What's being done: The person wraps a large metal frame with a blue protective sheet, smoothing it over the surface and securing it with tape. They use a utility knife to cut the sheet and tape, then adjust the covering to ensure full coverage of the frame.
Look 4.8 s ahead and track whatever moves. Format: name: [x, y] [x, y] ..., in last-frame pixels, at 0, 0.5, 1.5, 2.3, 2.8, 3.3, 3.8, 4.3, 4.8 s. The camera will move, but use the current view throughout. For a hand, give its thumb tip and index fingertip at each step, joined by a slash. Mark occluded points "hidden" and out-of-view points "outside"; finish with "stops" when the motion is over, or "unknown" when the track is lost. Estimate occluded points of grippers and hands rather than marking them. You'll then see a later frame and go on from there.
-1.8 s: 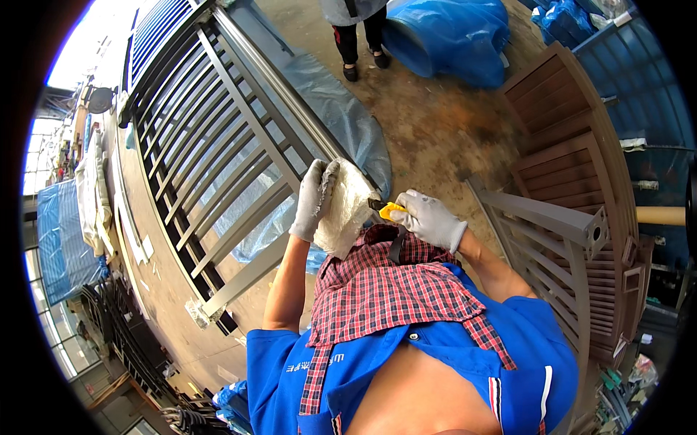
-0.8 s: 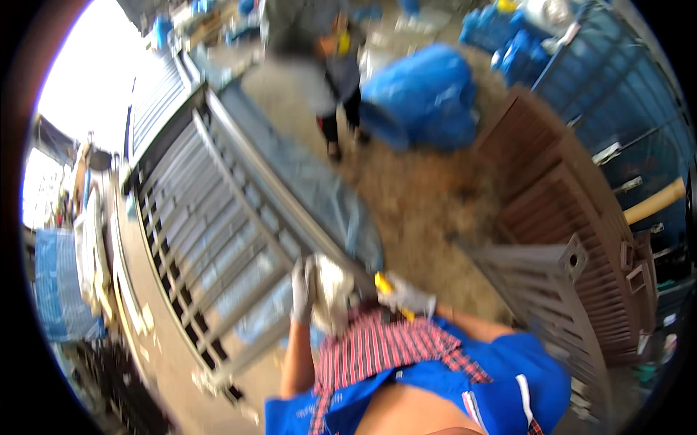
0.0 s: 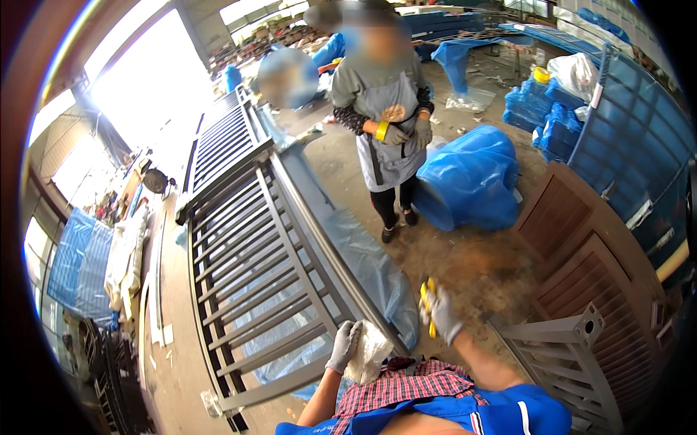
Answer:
yellow utility knife: [429, 304] [415, 282] [407, 320] [405, 304] [458, 355] [483, 374] [476, 374] [462, 374] [442, 371]
clear plastic padding strip: [368, 351] [369, 349] [383, 336] [379, 331] [432, 355] [450, 382] [454, 367] [427, 369] [419, 370]
left hand: [359, 325]/[359, 331] [359, 331]/[359, 335] [356, 320]/[357, 317] [363, 331]/[358, 329] [442, 351]/[448, 345] [449, 380]/[450, 378] [436, 369]/[437, 369] [410, 372]/[409, 372] [410, 367]/[409, 368]
right hand: [428, 289]/[426, 291] [411, 271]/[405, 274] [397, 323]/[392, 321] [401, 310]/[408, 304] [449, 330]/[441, 338] [480, 361]/[480, 366] [474, 366]/[474, 368] [460, 366]/[459, 368] [440, 366]/[438, 371]

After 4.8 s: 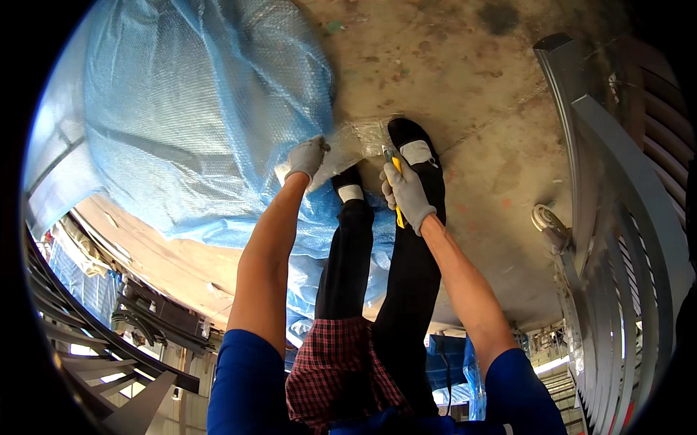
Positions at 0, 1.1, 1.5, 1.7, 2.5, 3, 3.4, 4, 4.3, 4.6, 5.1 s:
yellow utility knife: [395, 179] [382, 173] [365, 170] [377, 213] [372, 161] [372, 161] [367, 173] [398, 115] [401, 49] hidden hidden
clear plastic padding strip: [346, 147] [352, 175] [344, 188] [352, 188] [354, 175] [349, 199] [270, 235] [325, 248] [377, 298] [420, 408] outside
clear plastic padding piece: hidden hidden hidden hidden hidden hidden [365, 135] [372, 118] outside hidden hidden
left hand: [324, 146]/[324, 145] [340, 163]/[337, 163] [347, 170]/[341, 170] [344, 163]/[337, 169] [344, 162]/[340, 168] [342, 173]/[343, 171] [249, 225]/[258, 228] [310, 253]/[312, 247] [361, 304]/[358, 295] [408, 414]/[401, 395] outside
right hand: [387, 164]/[385, 177] [376, 174]/[387, 176] [363, 176]/[374, 175] [372, 214]/[382, 212] [367, 173]/[379, 172] [370, 169]/[378, 167] [361, 177]/[373, 173] [393, 119]/[400, 113] [328, 23]/[342, 21] unknown

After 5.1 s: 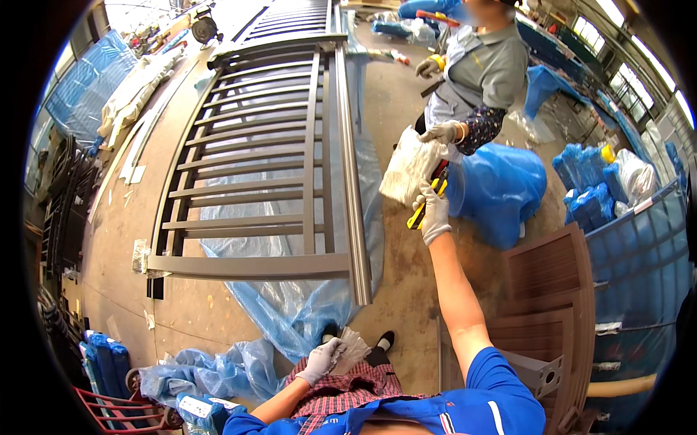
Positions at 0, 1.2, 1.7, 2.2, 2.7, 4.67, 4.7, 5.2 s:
yellow utility knife: [426, 204] [445, 346] [418, 331] [387, 323] [386, 319] [381, 294] [382, 295] [385, 349]
clear plastic padding strip: [348, 350] [432, 329] [415, 305] [387, 297] [385, 292] [383, 269] [384, 270] [371, 265]
left hand: [345, 347]/[342, 345] [322, 264]/[315, 241] [313, 256]/[300, 263] [316, 255]/[306, 268] [313, 256]/[303, 267] [311, 261]/[300, 263] [311, 262]/[301, 262] [313, 249]/[303, 243]
right hand: [423, 183]/[425, 183] [435, 336]/[437, 331] [418, 317]/[413, 312] [385, 306]/[380, 306] [381, 306]/[378, 302] [383, 280]/[380, 280] [385, 281]/[382, 281] [396, 336]/[386, 337]

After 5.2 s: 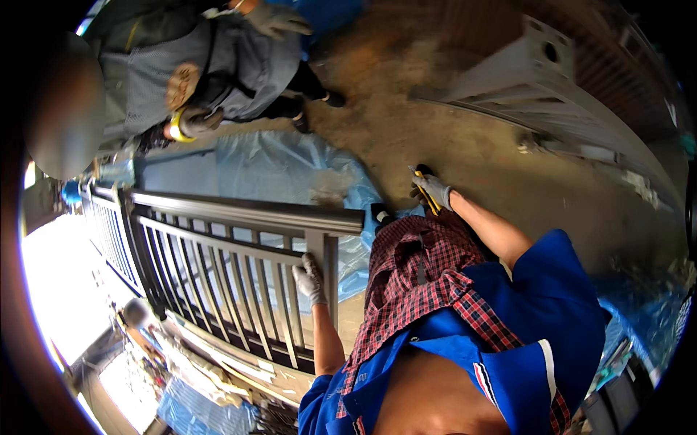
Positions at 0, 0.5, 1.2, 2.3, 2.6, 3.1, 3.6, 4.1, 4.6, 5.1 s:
yellow utility knife: [426, 190] [513, 270] [492, 383] hidden hidden hidden hidden hidden hidden hidden
gray metal railing panel: [572, 125] [572, 125] [572, 125] [572, 125] [572, 125] [572, 125] [572, 125] [684, 212] [688, 218] [690, 213]
left hand: [306, 256]/[302, 258] [315, 230]/[304, 224] [567, 251]/[565, 239] [651, 261]/[650, 258] [657, 261]/[656, 255] [667, 243]/[665, 236] [681, 231]/[682, 222] [685, 226]/[684, 219] stops
right hand: [413, 177]/[413, 185] [503, 254]/[498, 257] [499, 376]/[497, 385] [606, 294]/[604, 292] [623, 279]/[621, 279] [675, 253]/[674, 251] unknown

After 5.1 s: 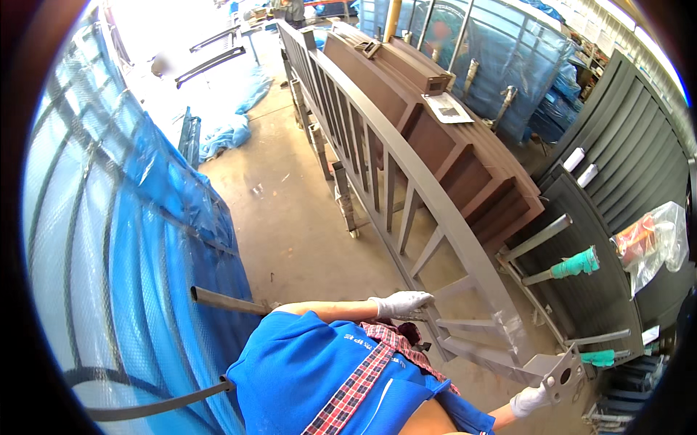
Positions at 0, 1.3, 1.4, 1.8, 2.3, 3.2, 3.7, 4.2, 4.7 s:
gray metal railing panel: [370, 158] [356, 53] [344, 45] [349, 34] [272, 25] [247, 12] [234, 2] [238, 2] [251, 5]
left hand: [427, 320]/[434, 300] [552, 98]/[545, 105] [543, 69]/[536, 89] outside outside outside outside stops
right hand: [554, 375]/[566, 373] [497, 280]/[483, 275] [480, 284]/[459, 283] [469, 254]/[429, 256] [390, 144]/[356, 149] [282, 83]/[268, 93] [264, 62]/[255, 71] [265, 44]/[259, 51] [266, 31]/[261, 36]

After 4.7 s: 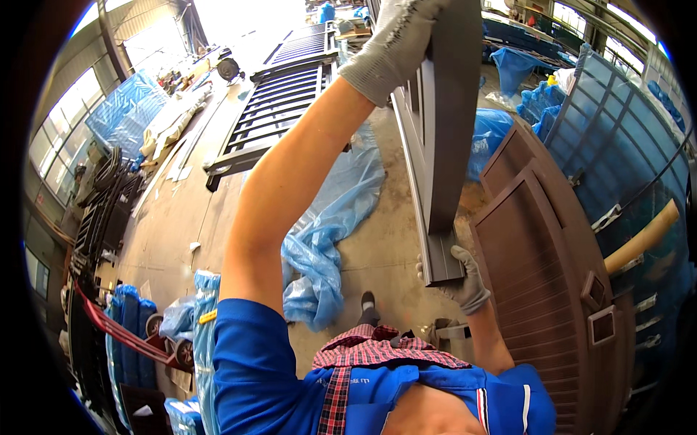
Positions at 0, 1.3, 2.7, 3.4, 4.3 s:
gray metal railing panel: [425, 98] [383, 13] [347, 2] [329, 14] [302, 31]
left hand: outside outside [340, 1]/[347, 1] [317, 17]/[321, 18] [280, 54]/[287, 51]
right hand: [456, 246]/[429, 246] [409, 69]/[399, 75] [377, 39]/[373, 41] [366, 38]/[364, 41] [337, 40]/[337, 43]

